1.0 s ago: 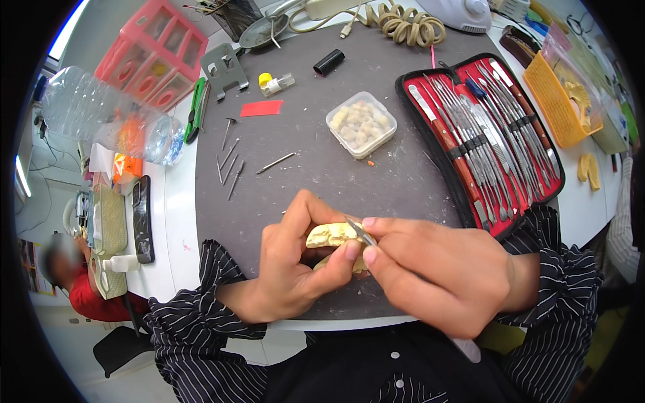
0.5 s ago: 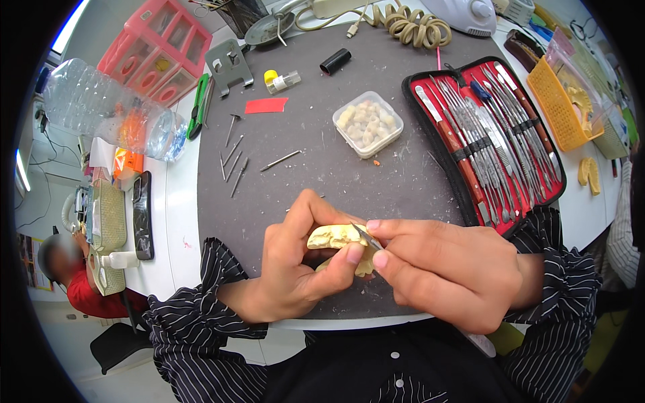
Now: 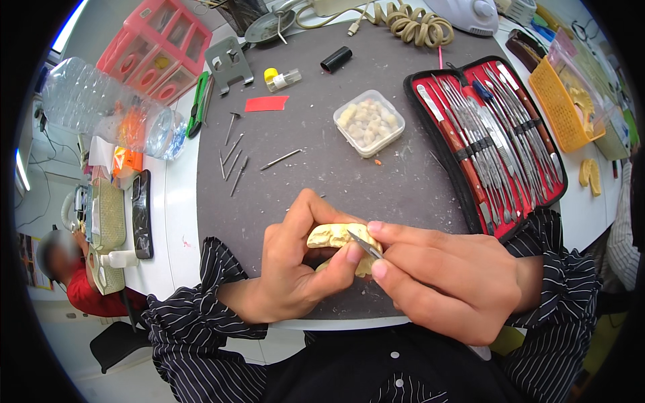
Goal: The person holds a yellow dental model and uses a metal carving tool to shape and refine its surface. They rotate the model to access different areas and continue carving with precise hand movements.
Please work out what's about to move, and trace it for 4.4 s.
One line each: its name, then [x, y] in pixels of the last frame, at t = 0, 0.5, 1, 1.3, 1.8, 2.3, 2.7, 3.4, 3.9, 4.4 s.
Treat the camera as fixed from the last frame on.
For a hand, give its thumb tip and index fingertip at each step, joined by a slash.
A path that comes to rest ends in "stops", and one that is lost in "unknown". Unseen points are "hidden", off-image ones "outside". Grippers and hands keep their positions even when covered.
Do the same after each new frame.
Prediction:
metal carving scalpel: [417, 291] [423, 294] [419, 290] [418, 289] [426, 294] [430, 287] [425, 290] [421, 295] stops
left hand: [360, 248]/[344, 224] [356, 245]/[345, 224] [358, 240]/[346, 223] [360, 234]/[345, 220] [360, 241]/[348, 223] [360, 245]/[350, 223] [353, 248]/[357, 218] [357, 248]/[366, 224] [354, 242]/[361, 222] [351, 238]/[358, 218]
right hand: [395, 285]/[389, 266] [395, 282]/[397, 264] [394, 274]/[392, 255] [396, 271]/[395, 254] [401, 275]/[401, 262] [399, 270]/[394, 251] [403, 288]/[398, 269] [397, 284]/[395, 272] [396, 284]/[397, 268] [396, 283]/[397, 266]

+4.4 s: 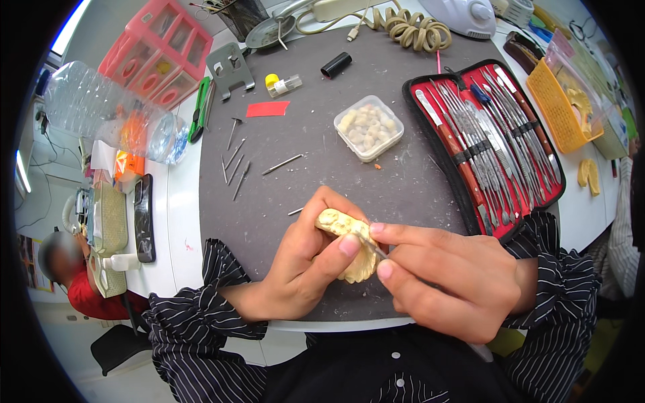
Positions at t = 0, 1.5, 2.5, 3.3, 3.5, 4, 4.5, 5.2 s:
metal carving scalpel: [421, 294] [415, 287] [420, 292] [424, 292] [418, 292] [423, 288] [414, 288] [479, 202]
left hand: [353, 240]/[359, 221] [361, 235]/[361, 216] [358, 242]/[357, 220] [358, 242]/[355, 219] [358, 241]/[355, 218] [358, 238]/[354, 218] [360, 238]/[355, 218] [366, 244]/[372, 210]
right hand: [396, 283]/[397, 267] [397, 271]/[399, 256] [397, 279]/[396, 264] [396, 281]/[399, 260] [397, 278]/[396, 262] [397, 270]/[398, 255] [394, 270]/[396, 261] [436, 208]/[432, 184]

